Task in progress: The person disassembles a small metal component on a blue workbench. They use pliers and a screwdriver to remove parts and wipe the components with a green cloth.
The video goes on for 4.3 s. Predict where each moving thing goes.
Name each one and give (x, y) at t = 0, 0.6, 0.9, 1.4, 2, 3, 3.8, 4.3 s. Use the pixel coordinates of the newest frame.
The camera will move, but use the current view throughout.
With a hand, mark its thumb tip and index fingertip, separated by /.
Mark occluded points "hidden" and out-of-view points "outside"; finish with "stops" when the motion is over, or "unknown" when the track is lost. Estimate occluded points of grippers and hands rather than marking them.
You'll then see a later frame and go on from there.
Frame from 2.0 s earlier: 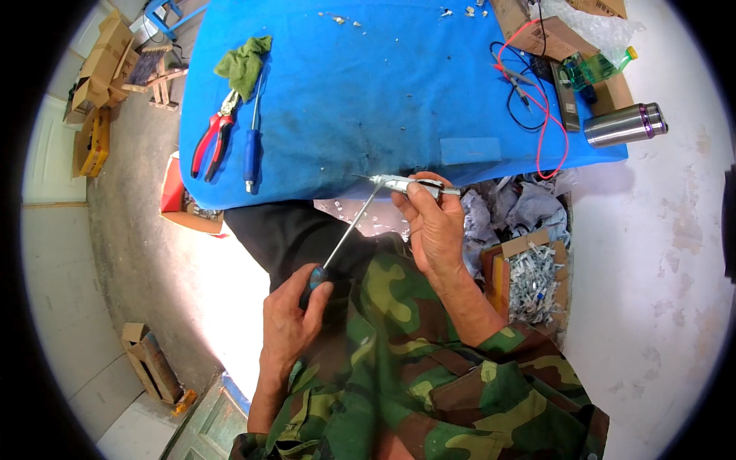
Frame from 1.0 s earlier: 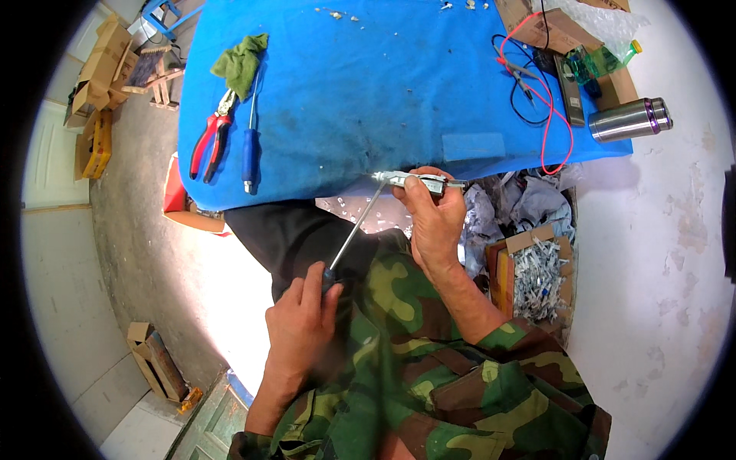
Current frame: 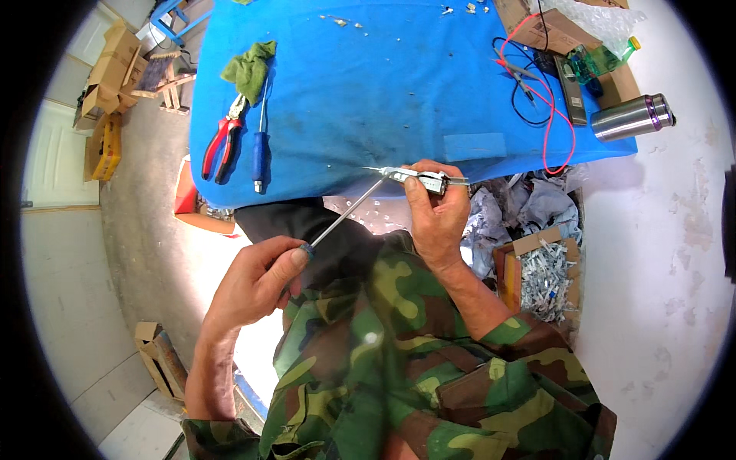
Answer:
teal-handled flathead screwdriver: (315, 243) (332, 251) (340, 255) (344, 262) (347, 278) (346, 270) (325, 236) (309, 193)
small silver cylindrical motor: (434, 182) (436, 182) (436, 186) (434, 226) hidden hidden hidden hidden
white plastic frame with metal pin: (397, 174) (398, 174) (398, 178) (402, 186) (399, 184) (388, 181) (381, 195) (350, 243)
gray plastic cover piece: hidden hidden hidden (418, 208) (408, 200) (403, 194) (392, 209) (365, 249)
left hand: (303, 250)/(309, 260) (320, 294)/(311, 255) (328, 292)/(324, 259) (332, 293)/(325, 262) (340, 305)/(343, 283) (343, 296)/(337, 271) (337, 274)/(321, 257) (338, 229)/(328, 226)
right hand: (410, 179)/(421, 166) (418, 181)/(426, 168) (433, 188)/(423, 177) (414, 205)/(401, 214) (407, 211)/(414, 200) (404, 205)/(404, 182) (385, 222)/(385, 198) (364, 262)/(352, 227)

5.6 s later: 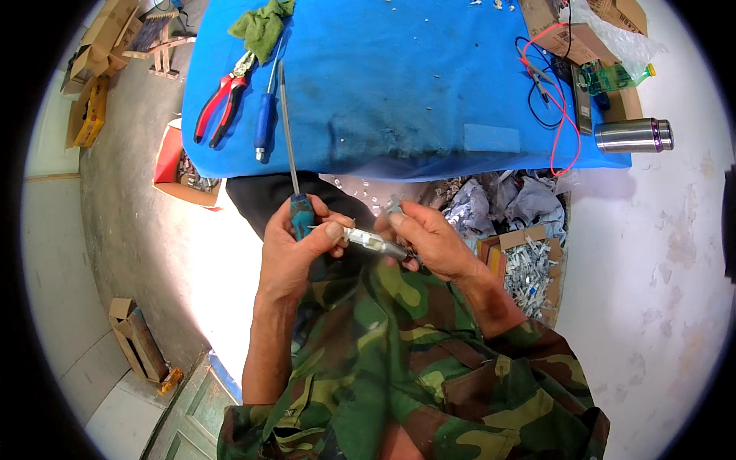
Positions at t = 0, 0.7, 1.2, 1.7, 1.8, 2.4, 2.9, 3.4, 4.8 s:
teal-handled flathead screwdriver: (294, 179) (277, 179) (294, 167) (337, 174) (341, 174) (327, 175) (331, 166) (321, 166) (361, 189)
small silver cylindrical motor: (391, 250) (385, 237) (392, 239) (407, 249) (399, 244) (410, 250) (421, 249) (428, 247) (439, 204)
white plastic frame with metal pin: (358, 237) (348, 229) (356, 227) (387, 238) (384, 236) (380, 238) (389, 233) (388, 228) (404, 228)
gray plastic cover piece: (394, 210) (437, 228) hidden hidden hidden hidden hidden hidden hidden
left hand: (339, 223)/(322, 210) (318, 217)/(305, 203) (338, 214)/(324, 197) (374, 225)/(358, 213) (378, 226)/(362, 213) (363, 226)/(350, 210) (370, 211)/(355, 200) (359, 206)/(349, 199) (392, 240)/(375, 228)
right hand: (392, 218)/(378, 229) (431, 219)/(415, 222) (530, 278)/(535, 280) (410, 231)/(404, 218) (402, 235)/(394, 221) (527, 239)/(526, 239) (478, 219)/(470, 212) (402, 258)/(410, 226) (425, 207)/(418, 201)

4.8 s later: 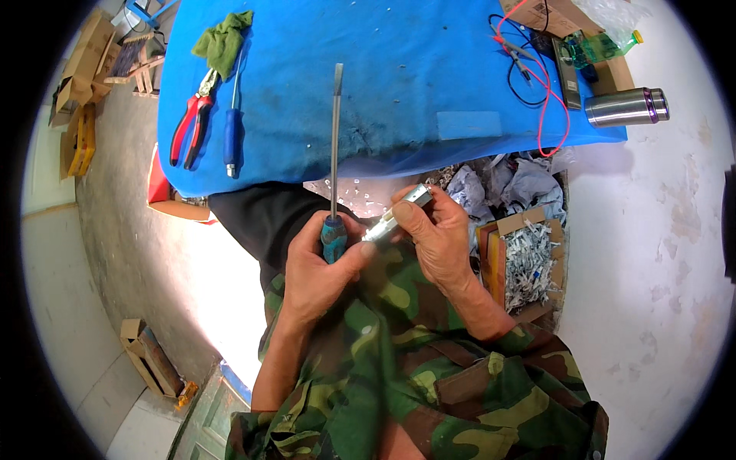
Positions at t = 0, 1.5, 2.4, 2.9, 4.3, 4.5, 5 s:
teal-handled flathead screwdriver: (333, 193) (249, 89) stops
small silver cylindrical motor: (415, 200) (388, 206) hidden hidden hidden hidden (324, 248)
white plastic frame with metal pin: (381, 229) (357, 207) (309, 245) (303, 242) (306, 244) (306, 252) (306, 257)
left hand: (369, 242)/(352, 232) (347, 224)/(342, 188) (308, 256)/(290, 261) (303, 254)/(289, 263) (312, 256)/(304, 252) (308, 261)/(303, 251) (306, 264)/(302, 252)
right hand: (400, 205)/(394, 199) (374, 206)/(377, 196) (325, 254)/(327, 237) (316, 252)/(317, 233) (317, 247)/(316, 227) (319, 253)/(316, 235) (324, 262)/(313, 241)

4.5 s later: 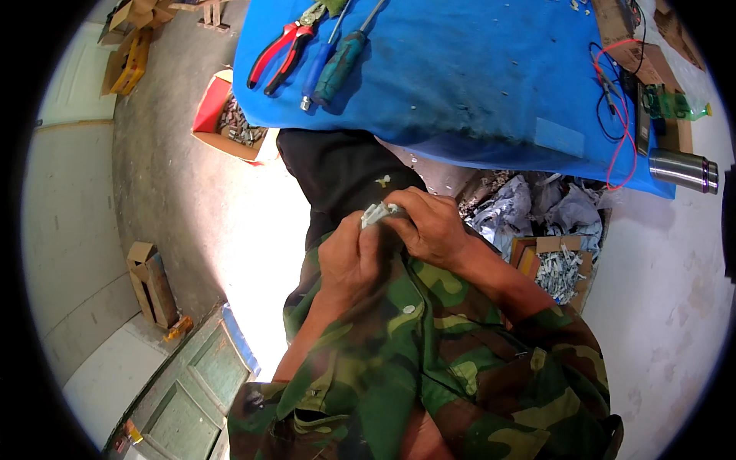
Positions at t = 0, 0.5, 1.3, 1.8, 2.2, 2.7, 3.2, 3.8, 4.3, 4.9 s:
small silver cylindrical motor: hidden (396, 216) (396, 207) (399, 203) (410, 202) (439, 192) (449, 197) (449, 209) (455, 204) (462, 197)
white plastic frame with metal pin: (373, 215) (375, 221) (372, 211) (376, 205) (342, 209) (389, 180) (339, 174) (304, 102) hidden hidden
left hand: (372, 225)/(368, 213) (371, 228)/(370, 215) (375, 217)/(372, 205) (375, 212)/(382, 208) (350, 211)/(353, 207) (386, 185)/(383, 174) (352, 175)/(357, 190) (323, 106)/(333, 119) (553, 246)/(554, 217) (420, 184)/(421, 184)
right hand: (385, 220)/(390, 201) (392, 230)/(388, 206) (390, 216)/(389, 198) (393, 209)/(393, 192) (403, 206)/(406, 188) (421, 196)/(434, 176) (437, 194)/(455, 181) (437, 209)/(458, 197) (477, 208)/(471, 191) (457, 209)/(460, 191)

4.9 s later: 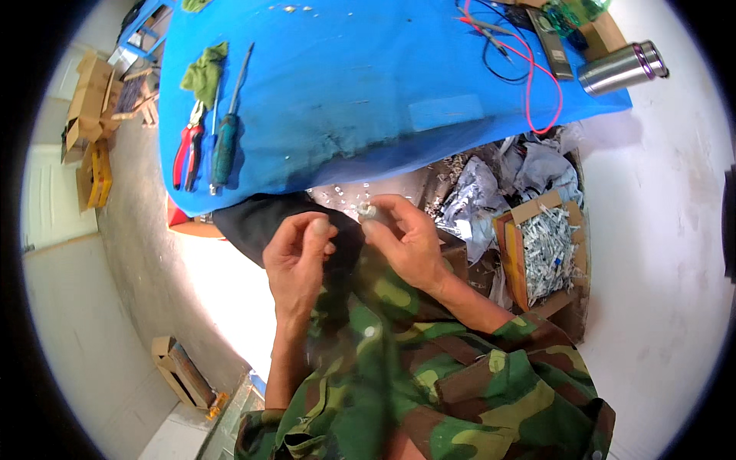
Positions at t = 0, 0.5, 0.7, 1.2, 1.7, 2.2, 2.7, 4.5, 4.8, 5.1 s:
teal-handled flathead screwdriver: (232, 113) (232, 113) (232, 113) (232, 113) (232, 113) (232, 113) (232, 113) (188, 114) (195, 106) (210, 87)
small silver cylindrical motor: (368, 213) (333, 227) (329, 226) (328, 232) (322, 226) (309, 180) (294, 110) stops
left hand: (316, 218)/(324, 216) (314, 228)/(318, 225) (311, 228)/(317, 226) (314, 230)/(321, 232) (305, 220)/(316, 227) (280, 207)/(286, 201) (227, 188)/(215, 183) (151, 175)/(138, 157) (171, 160)/(153, 134) (208, 93)/(189, 64)
right hand: (366, 225)/(366, 207) (345, 237)/(340, 215) (344, 235)/(337, 213) (343, 239)/(333, 219) (338, 237)/(338, 208) (334, 193)/(329, 171) (321, 123)/(320, 108) (315, 133)/(313, 119) stops

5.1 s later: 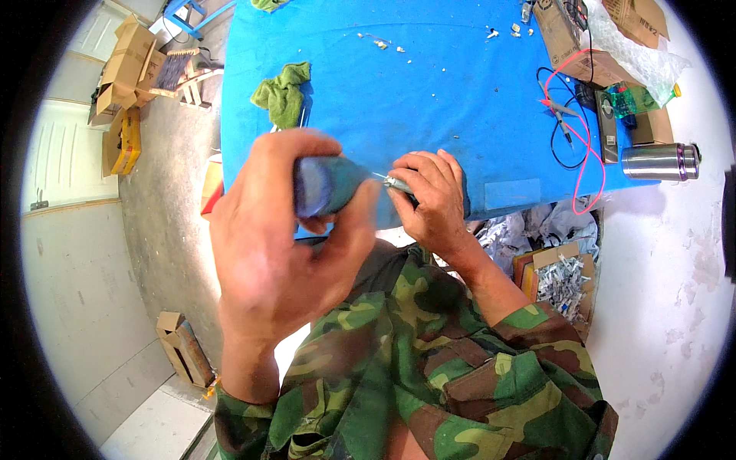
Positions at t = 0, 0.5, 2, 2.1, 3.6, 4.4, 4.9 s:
teal-handled flathead screwdriver: (351, 184) (374, 167) (407, 145) (408, 144) (395, 150) (459, 141) (438, 143)
small silver cylindrical motor: (399, 184) hidden (343, 259) (343, 259) hidden (428, 277) (417, 266)
left hand: (345, 187)/(326, 150) (380, 174)/(352, 144) (284, 282)/(225, 171) (278, 293)/(200, 172) unknown
right hand: (396, 193)/(398, 177) (348, 221)/(356, 152) (345, 131)/(375, 151) (346, 130)/(376, 150) (341, 150)/(362, 154) (411, 119)/(434, 147) (388, 126)/(413, 153)

